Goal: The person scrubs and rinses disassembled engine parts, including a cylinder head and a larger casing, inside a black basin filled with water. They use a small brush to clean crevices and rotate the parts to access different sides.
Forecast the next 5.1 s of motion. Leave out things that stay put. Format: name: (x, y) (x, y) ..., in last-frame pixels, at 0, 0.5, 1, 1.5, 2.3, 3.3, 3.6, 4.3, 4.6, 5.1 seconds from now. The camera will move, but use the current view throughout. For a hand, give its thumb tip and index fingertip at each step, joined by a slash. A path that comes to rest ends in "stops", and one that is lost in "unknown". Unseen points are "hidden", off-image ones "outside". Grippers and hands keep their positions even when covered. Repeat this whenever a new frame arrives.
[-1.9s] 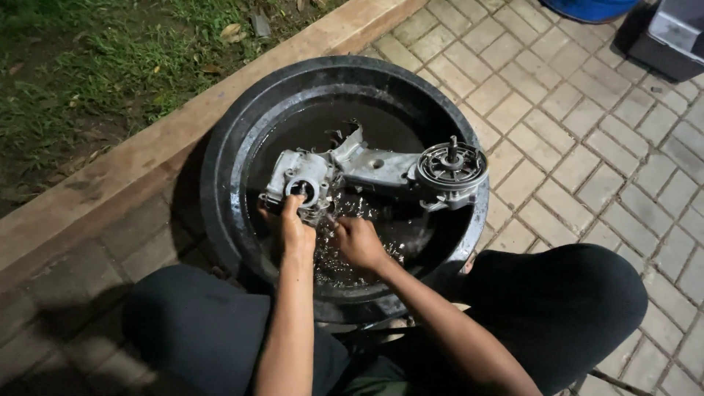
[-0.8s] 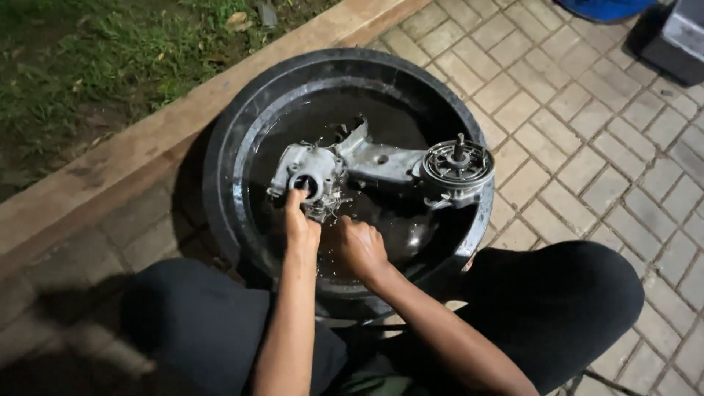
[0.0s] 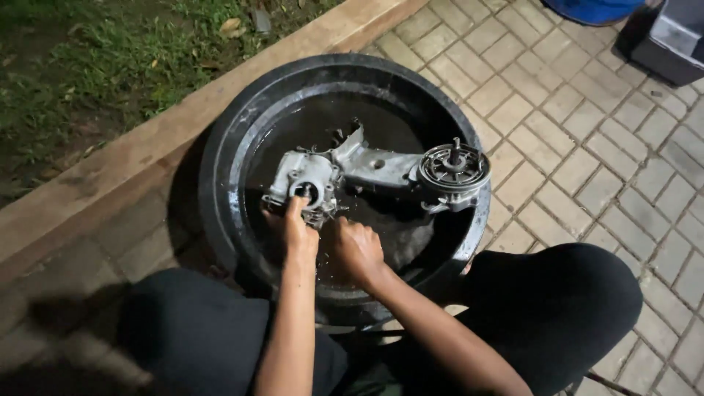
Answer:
silver metal cylinder head: (301, 186) (312, 187) (306, 185) (302, 188) (329, 200) (319, 217) (318, 215) (315, 218) (326, 218) (338, 217)
small toothbrush-like brush: (334, 220) (338, 219) (342, 228) (362, 202) (377, 186) (356, 234) (346, 240) (370, 206) (375, 200) (378, 198)
left hand: (303, 193)/(293, 188) (311, 194)/(292, 187) (301, 188)/(290, 184) (298, 199)/(280, 188) (340, 218)/(300, 193) (325, 227)/(289, 213) (324, 230)/(287, 216) (317, 223)/(297, 216) (339, 229)/(297, 213) (350, 231)/(310, 215)
right hand: (343, 234)/(341, 236) (346, 233)/(344, 236) (355, 248)/(355, 237) (346, 219)/(359, 227) (350, 209)/(367, 204) (360, 238)/(363, 252) (349, 252)/(352, 254) (355, 224)/(367, 231) (345, 206)/(355, 212) (353, 212)/(356, 204)

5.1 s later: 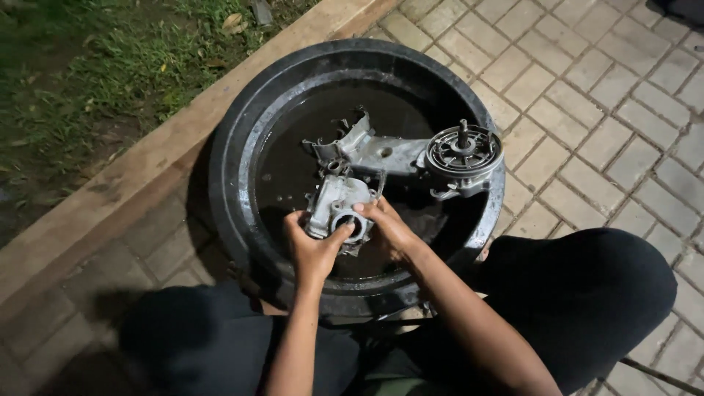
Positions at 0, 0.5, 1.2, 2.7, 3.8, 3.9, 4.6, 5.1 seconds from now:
silver metal cylinder head: (340, 211) (331, 230) (343, 255) (346, 244) (312, 226) (314, 226) (319, 220) (318, 219)
small toothbrush-like brush: (381, 189) (365, 195) (365, 213) (366, 205) (347, 233) (348, 235) (351, 232) (351, 229)
left hand: (351, 225)/(311, 211) (346, 245)/(316, 225) (357, 267)/(330, 244) (362, 276)/(331, 241) (328, 250)/(301, 231) (327, 249)/(301, 230) (340, 240)/(309, 227) (341, 243)/(312, 226)
right hand: (355, 205)/(359, 196) (348, 219)/(348, 208) (356, 240)/(361, 231) (351, 205)/(346, 227) (352, 249)/(350, 242) (352, 250)/(349, 243) (357, 249)/(352, 237) (361, 249)/(355, 237)

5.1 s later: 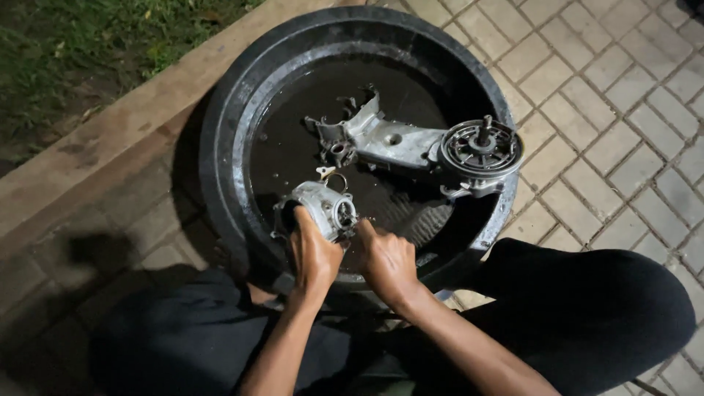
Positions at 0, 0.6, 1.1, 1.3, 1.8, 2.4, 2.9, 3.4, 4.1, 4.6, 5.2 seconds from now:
small toothbrush-like brush: (356, 225) (360, 227) (354, 239) (358, 233) (358, 232) (358, 239) (359, 234) (351, 239) (356, 234) (357, 243) (358, 244)
left hand: (344, 239)/(314, 219) (333, 247)/(311, 224) (335, 244)/(306, 226) (341, 237)/(310, 220) (343, 237)/(315, 223) (338, 234)/(315, 224) (340, 236)/(316, 224) (334, 235)/(309, 222) (333, 236)/(311, 224) (328, 237)/(311, 223) (337, 242)/(318, 222)
right hand: (366, 248)/(360, 234) (374, 248)/(371, 242) (366, 260)/(362, 253) (372, 266)/(365, 256) (367, 259)/(364, 249) (371, 261)/(371, 258) (368, 258)/(366, 252) (367, 260)/(358, 252) (363, 255)/(363, 250) (363, 256)/(362, 253) (373, 269)/(370, 261)

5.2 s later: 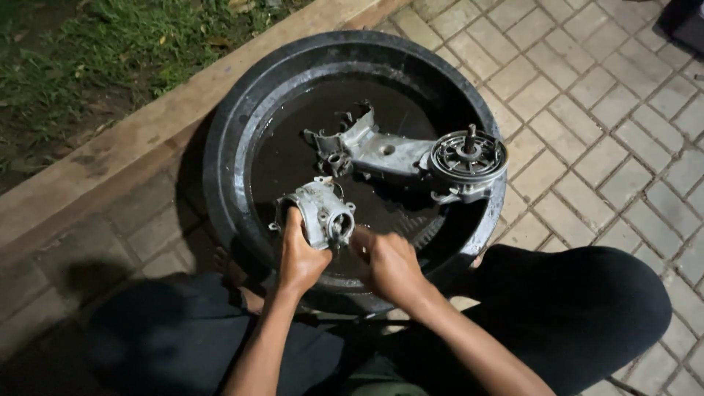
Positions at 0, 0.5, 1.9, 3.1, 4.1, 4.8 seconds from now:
small toothbrush-like brush: (349, 240) (353, 240) (342, 233) (340, 239) (336, 233) (356, 235)
left hand: (329, 239)/(312, 219) (337, 238)/(312, 217) (338, 235)/(310, 219) (328, 235)/(303, 218) (325, 235)/(308, 217) (305, 218)/(300, 218)
right hand: (364, 263)/(361, 256) (368, 253)/(366, 252) (353, 253)/(355, 249) (343, 249)/(345, 251) (337, 248)/(335, 242) (357, 246)/(358, 244)

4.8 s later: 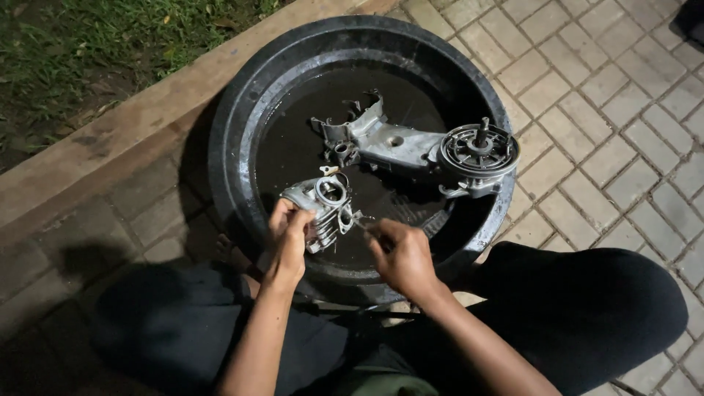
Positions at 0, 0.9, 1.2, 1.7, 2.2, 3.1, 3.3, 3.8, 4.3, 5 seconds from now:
silver metal cylinder head: (320, 210) (317, 205) (312, 200) (320, 202) (303, 196) (314, 197) stops
small toothbrush-like brush: (364, 227) (361, 227) (344, 224) (351, 223) (353, 220) (341, 228) (336, 233) (335, 238) (337, 234) (339, 230)
left hand: (313, 207)/(307, 207) (317, 203)/(306, 202) (313, 195)/(301, 199) (316, 199)/(307, 202) (292, 189)/(287, 194) (301, 180)/(297, 188) (304, 181)/(298, 187) (304, 180)/(301, 189) (307, 179)/(305, 188) (300, 181)/(299, 190)
right hand: (365, 237)/(366, 235) (367, 242)/(366, 238) (354, 240)/(353, 239) (356, 228)/(355, 228) (365, 235)/(362, 229) (351, 247)/(348, 244) (350, 245)/(343, 242) (357, 263)/(363, 262) (349, 258)/(356, 249) (350, 245)/(351, 250)

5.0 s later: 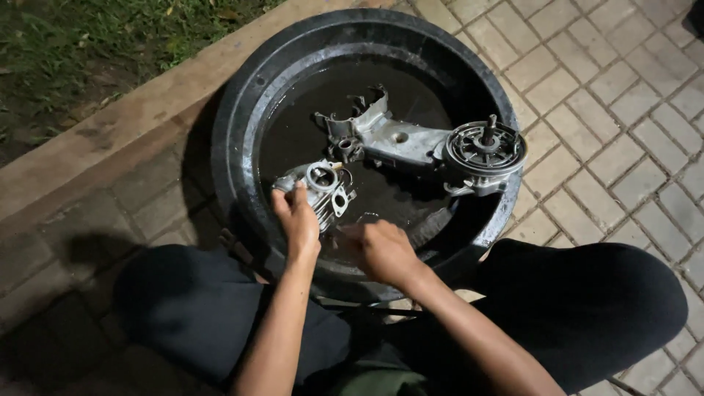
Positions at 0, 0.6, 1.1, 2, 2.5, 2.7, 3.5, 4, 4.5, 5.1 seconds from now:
silver metal cylinder head: (315, 192) (311, 195) (315, 194) (305, 187) (310, 187) (310, 189) (315, 188) (320, 189) (362, 183) (399, 139)
small toothbrush-like brush: (341, 229) (354, 205) (361, 192) (338, 215) (331, 219) (337, 221) (351, 195) (359, 181) (406, 161) (471, 120)
left hand: (301, 179)/(301, 188) (298, 179)/(298, 189) (306, 177)/(305, 184) (297, 173)/(297, 177) (295, 172)/(295, 177) (296, 175)/(293, 178) (298, 174)/(295, 176) (309, 175)/(308, 179) (356, 167)/(355, 171) (402, 147)/(356, 118)
right hand: (352, 245)/(353, 249) (386, 222)/(391, 221) (357, 207)/(353, 207) (355, 229)/(357, 228) (350, 235)/(350, 232) (353, 231)/(352, 229) (404, 216)/(407, 209) (361, 193)/(361, 196) (372, 189)/(391, 176) (399, 178)/(432, 148)

